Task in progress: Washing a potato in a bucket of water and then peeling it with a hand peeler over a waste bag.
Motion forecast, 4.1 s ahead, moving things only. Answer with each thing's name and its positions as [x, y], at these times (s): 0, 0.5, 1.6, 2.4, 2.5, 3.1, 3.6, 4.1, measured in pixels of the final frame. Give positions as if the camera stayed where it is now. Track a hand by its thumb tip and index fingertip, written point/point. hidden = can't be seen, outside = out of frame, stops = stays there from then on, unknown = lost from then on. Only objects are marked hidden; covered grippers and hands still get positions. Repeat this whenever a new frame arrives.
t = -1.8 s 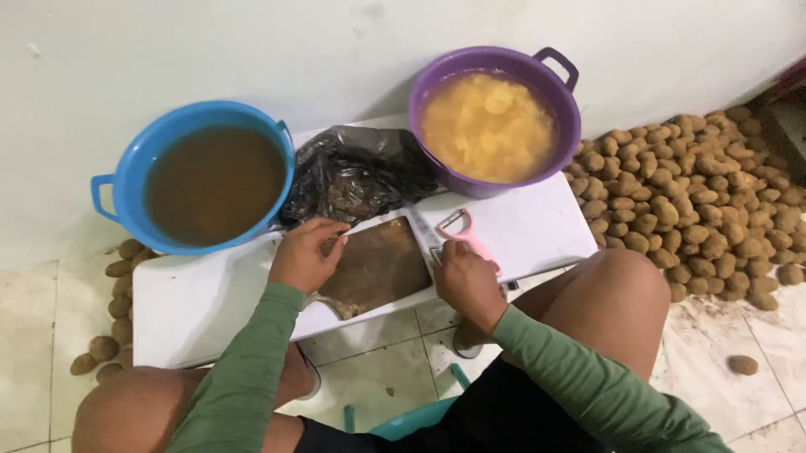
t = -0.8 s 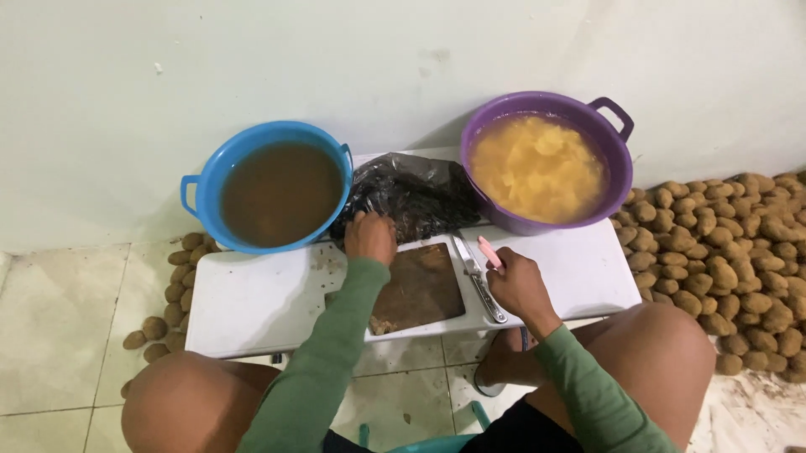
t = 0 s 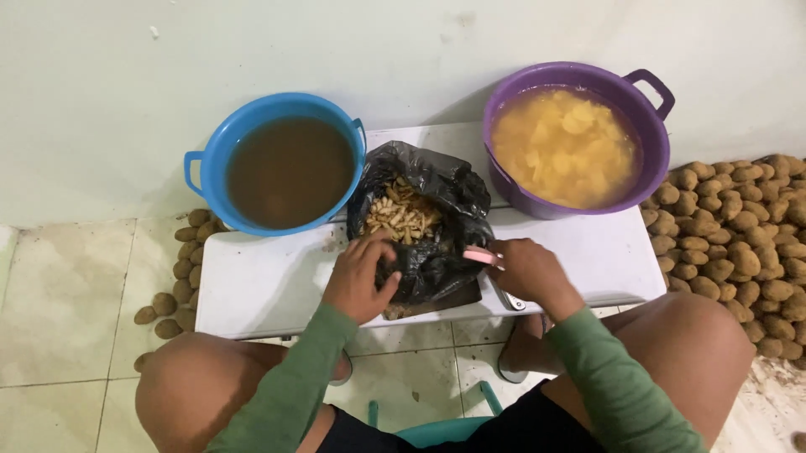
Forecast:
pink hand peeler: [482, 257] [481, 291] [482, 207] [479, 253] [478, 255] [451, 247] [455, 249] [458, 251]
black plastic bag of peels: [418, 223] [416, 229] [427, 184] [413, 225] stops
yellow-brown potato: hidden hidden hidden hidden hidden [289, 195] [286, 183] [288, 174]
left hand: [394, 269]/[392, 261] [398, 273]/[407, 254] [341, 179]/[349, 164] [290, 219]/[283, 216] [288, 212]/[281, 211] [294, 199]/[287, 182] [286, 177]/[277, 166] [285, 170]/[280, 163]
right hand: [492, 269]/[491, 258] [487, 296]/[458, 268] [473, 223]/[472, 199] [477, 272]/[463, 231] [482, 269]/[457, 232] [448, 238]/[443, 201] [300, 163]/[298, 155] [292, 227]/[287, 222]

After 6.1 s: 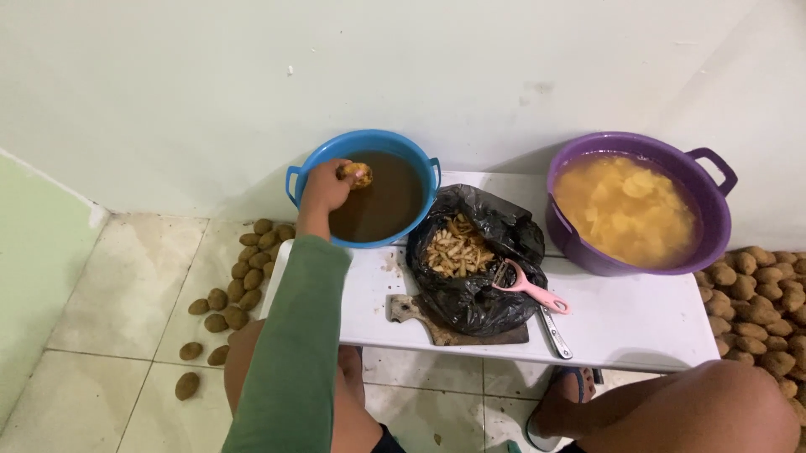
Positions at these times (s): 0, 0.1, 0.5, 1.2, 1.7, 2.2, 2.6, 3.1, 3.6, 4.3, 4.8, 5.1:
yellow-brown potato: [358, 175] [358, 180] [373, 208] [377, 207] [372, 212] [366, 205] [369, 211] [371, 217] [370, 222] [368, 204] [368, 209] [369, 223]
left hand: [361, 173]/[348, 165] [360, 176]/[348, 167] [369, 213]/[369, 190] [377, 221]/[368, 195] [365, 204]/[363, 215] [353, 220]/[349, 208] [359, 214]/[362, 198] [359, 226]/[365, 206] [355, 230]/[354, 227] [367, 214]/[364, 196] [373, 235]/[360, 220] [356, 228]/[355, 226]

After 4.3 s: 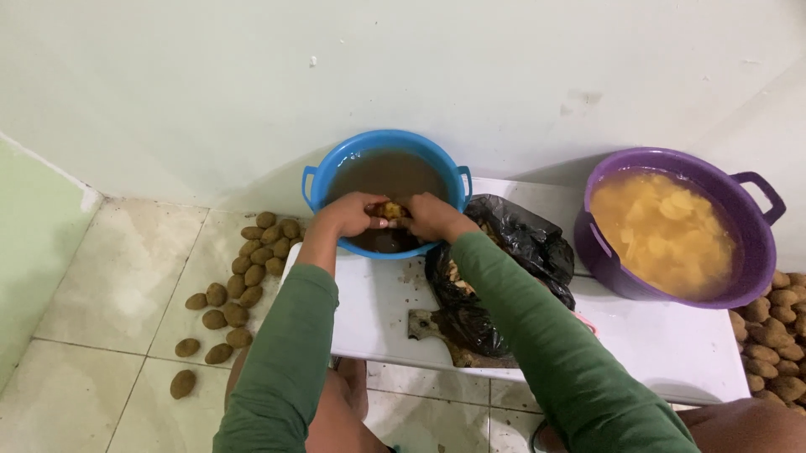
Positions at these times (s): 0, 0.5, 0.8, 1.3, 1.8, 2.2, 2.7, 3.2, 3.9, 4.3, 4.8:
yellow-brown potato: [390, 211] [390, 216] [389, 230] [392, 228] [389, 221] [393, 223] [394, 226] [395, 226] [396, 213] stops
left hand: [390, 222]/[385, 201] [395, 244]/[379, 226] [375, 234]/[373, 232] [385, 248]/[384, 227] [379, 219]/[379, 228] [384, 236]/[380, 213] [395, 242]/[384, 218] [385, 237]/[379, 229] [399, 228]/[387, 202] [393, 222]/[380, 216] [393, 217]/[386, 221]
right hand: [388, 216]/[414, 228] [382, 212]/[392, 216] [395, 227]/[409, 232] [393, 217]/[402, 217] [396, 232]/[394, 214] [389, 207]/[401, 220] [395, 210]/[406, 220] [396, 215]/[411, 223] [401, 196]/[411, 214] [393, 223]/[391, 199] [397, 223]/[393, 196]

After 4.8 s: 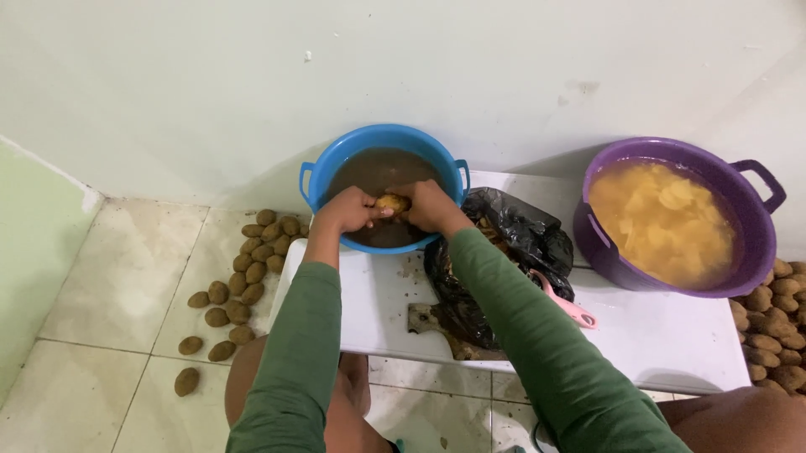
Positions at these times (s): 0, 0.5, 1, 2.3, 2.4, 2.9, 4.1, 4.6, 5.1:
left hand: [390, 212]/[384, 216] [390, 216]/[387, 196] [378, 228]/[377, 210] [390, 225]/[379, 197] [389, 227]/[381, 198] [390, 224]/[382, 208] [372, 208]/[372, 213] [381, 205]/[380, 197] [385, 203]/[381, 182]
right hand: [395, 218]/[391, 191] [395, 191]/[411, 213] [390, 198]/[406, 214] [388, 210]/[388, 190] [386, 221]/[382, 191] [382, 206]/[381, 193] [391, 222]/[383, 198] [390, 199]/[392, 202] [380, 213]/[379, 196]

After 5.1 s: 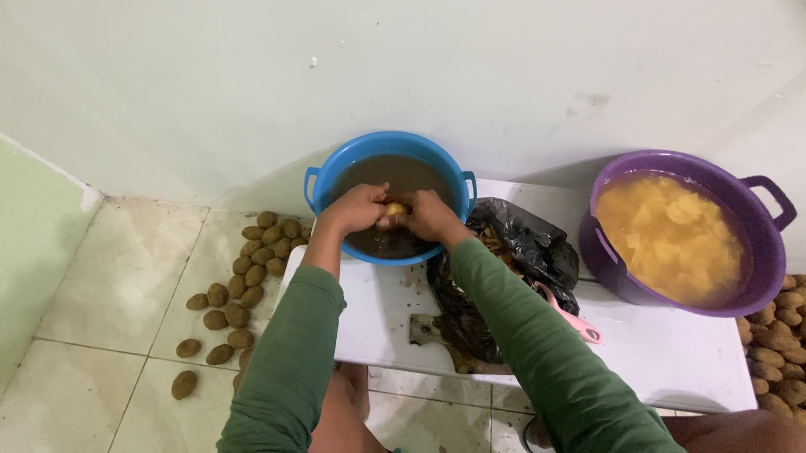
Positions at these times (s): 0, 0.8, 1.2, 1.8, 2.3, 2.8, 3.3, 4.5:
left hand: [389, 212]/[385, 190] [384, 207]/[384, 220] [379, 206]/[378, 205] [377, 198]/[371, 213] [387, 215]/[386, 200] [401, 238]/[388, 215] [398, 239]/[384, 219] [398, 229]/[387, 211]
right hand: [383, 221]/[383, 203] [393, 193]/[394, 205] [391, 206]/[401, 211] [386, 221]/[390, 204] [385, 209]/[395, 198] [396, 201]/[404, 214] [395, 207]/[410, 221] [397, 194]/[410, 217]

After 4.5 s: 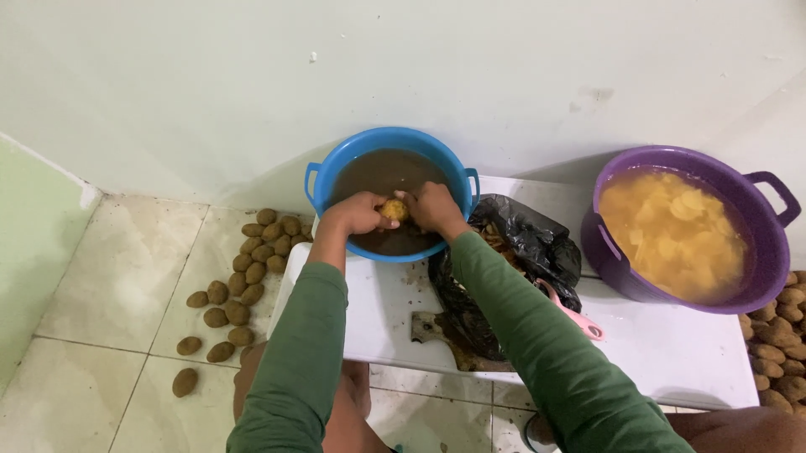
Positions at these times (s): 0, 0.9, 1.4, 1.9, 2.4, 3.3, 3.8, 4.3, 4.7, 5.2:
yellow-brown potato: [394, 210] [395, 204] [392, 205] [387, 201] [389, 209] [397, 209] [389, 168] [375, 179] [385, 193] [403, 191]
left hand: [399, 227]/[388, 208] [397, 233]/[387, 226] [394, 223]/[386, 201] [391, 226]/[381, 203] [390, 231]/[372, 219] [409, 230]/[399, 205] [397, 186]/[381, 157] [393, 202]/[380, 170] [387, 214]/[384, 175] [396, 212]/[395, 167]
right hand: [398, 191]/[412, 214] [385, 201]/[393, 194] [400, 189]/[404, 194] [393, 193]/[402, 209] [394, 201]/[404, 211] [407, 180]/[405, 188] [413, 123]/[411, 115] [412, 157]/[414, 152] [414, 169]/[419, 164] [404, 177]/[401, 166]

